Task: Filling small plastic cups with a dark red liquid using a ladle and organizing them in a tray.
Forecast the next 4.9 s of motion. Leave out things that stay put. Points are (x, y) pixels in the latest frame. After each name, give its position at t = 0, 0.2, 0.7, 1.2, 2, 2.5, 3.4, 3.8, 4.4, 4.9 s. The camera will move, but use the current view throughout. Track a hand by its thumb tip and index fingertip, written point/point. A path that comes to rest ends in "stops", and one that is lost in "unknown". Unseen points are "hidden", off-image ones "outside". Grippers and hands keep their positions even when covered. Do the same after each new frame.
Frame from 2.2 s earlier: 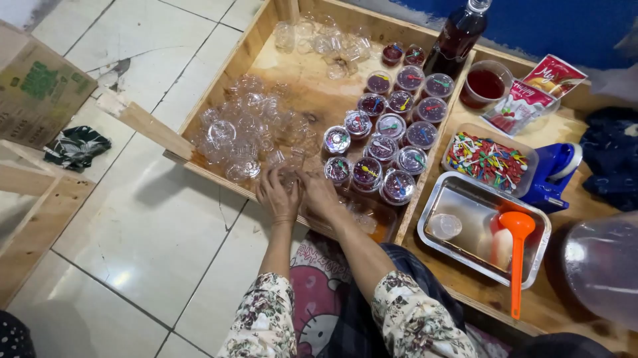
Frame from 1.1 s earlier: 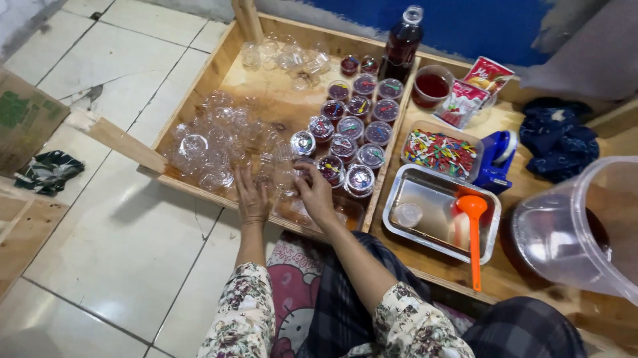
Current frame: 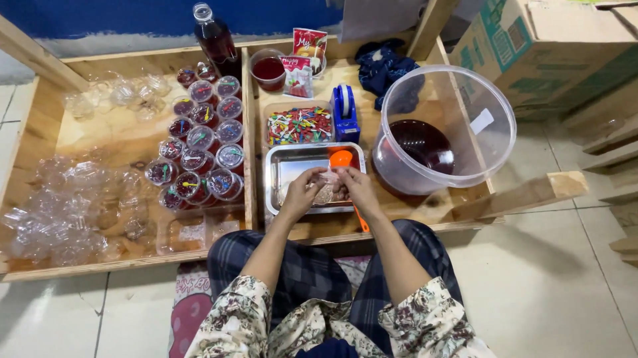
orange plastic ladle: (347, 177) (346, 181) (351, 175) (445, 115) (412, 169) (403, 127) (401, 134) (412, 155) (424, 137) (409, 136)
small clear cup with hinged lid: (329, 178) (310, 174) (306, 175) (315, 173) (314, 173) stops
left hand: (324, 182)/(325, 169) (306, 167)/(304, 159) (302, 163)/(307, 160) (308, 160)/(316, 158) (309, 161)/(317, 158) (308, 162)/(317, 161) (295, 153)/(319, 166) stops
right hand: (340, 171)/(333, 170) (346, 181)/(349, 173) (354, 186)/(359, 183) (456, 143)/(461, 123) (432, 169)/(428, 170) (419, 132)/(417, 135) (414, 135)/(416, 141) (428, 160)/(424, 161) (438, 142)/(436, 150) (420, 162)/(418, 170)

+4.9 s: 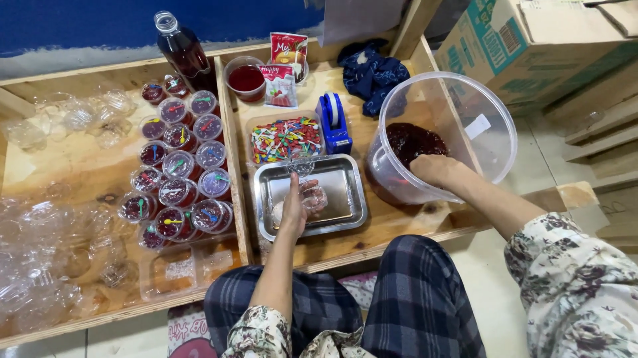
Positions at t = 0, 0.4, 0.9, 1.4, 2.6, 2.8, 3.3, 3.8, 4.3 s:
orange plastic ladle: (405, 143) (393, 143) (432, 164) (400, 148) (397, 145) (397, 146) (395, 149) (428, 153) (405, 169)
right hand: (420, 171)/(417, 179) (411, 145)/(410, 150) (443, 153)/(444, 163) (420, 147)/(420, 147) (415, 153)/(414, 152) (409, 173)/(408, 173) (416, 151)/(414, 149) (449, 147)/(448, 151) (417, 168)/(418, 170)

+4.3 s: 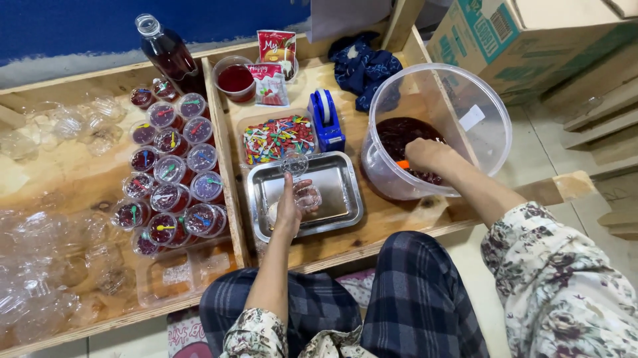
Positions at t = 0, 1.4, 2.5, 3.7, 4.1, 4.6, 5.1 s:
orange plastic ladle: (404, 164) (393, 140) (396, 142) (438, 139) (378, 182) (322, 196) (325, 203)
right hand: (416, 162)/(417, 165) (416, 137)/(416, 144) (421, 132)/(418, 138) (484, 160)/(483, 140) (419, 198)/(417, 182) (357, 229)/(344, 209) (374, 231)/(365, 210)

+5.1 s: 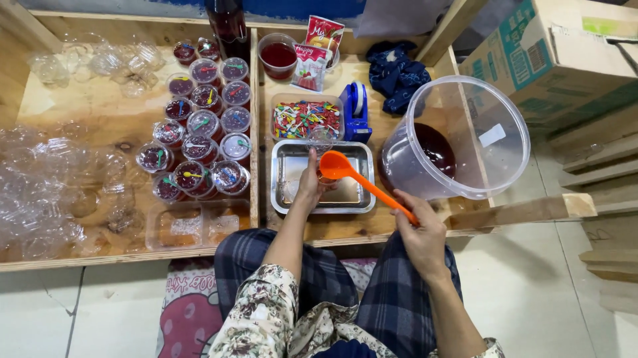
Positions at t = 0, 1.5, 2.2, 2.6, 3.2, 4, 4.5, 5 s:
orange plastic ladle: (359, 179) (485, 144) (362, 176) (358, 170) (440, 157) (476, 141) (356, 169) (460, 140)
right hand: (399, 213)/(397, 191) (555, 154)/(562, 138) (394, 193)/(390, 181) (386, 203)/(382, 192) (462, 151)/(460, 143) (558, 153)/(554, 142) (381, 202)/(373, 194) (490, 143)/(486, 136)

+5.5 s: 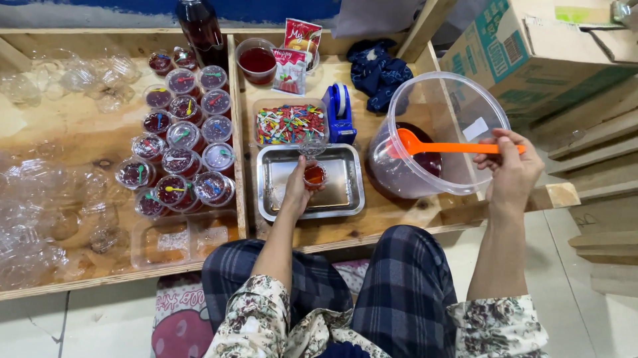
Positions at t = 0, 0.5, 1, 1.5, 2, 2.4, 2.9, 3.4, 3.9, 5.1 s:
orange plastic ladle: (444, 147) (428, 145) (337, 174) (453, 130) (421, 157) (466, 132) (372, 167) (334, 179) (348, 170) (360, 199)
right hand: (503, 139)/(497, 130) (501, 145)/(498, 132) (363, 204)/(354, 196) (501, 146)/(496, 135) (461, 137)/(453, 133) (556, 134)/(548, 125) (422, 164)/(416, 154) (350, 215)/(344, 206) (365, 224)/(356, 211) (330, 157)/(334, 131)

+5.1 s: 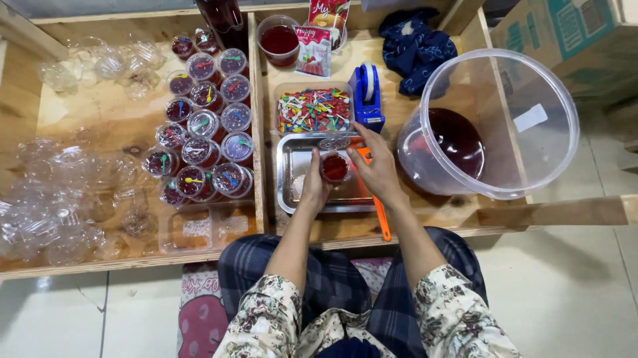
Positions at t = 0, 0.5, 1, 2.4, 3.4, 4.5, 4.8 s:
left hand: (311, 148)/(333, 152) (324, 152)/(329, 154) (333, 158)/(331, 151) (333, 157)/(331, 149) (334, 158)/(325, 156) stops
right hand: (349, 151)/(354, 122) (348, 164)/(340, 164) (343, 157)/(343, 153) (338, 163)/(341, 157) (356, 147)/(353, 145) (344, 155)/(344, 153) (344, 163)/(344, 158)

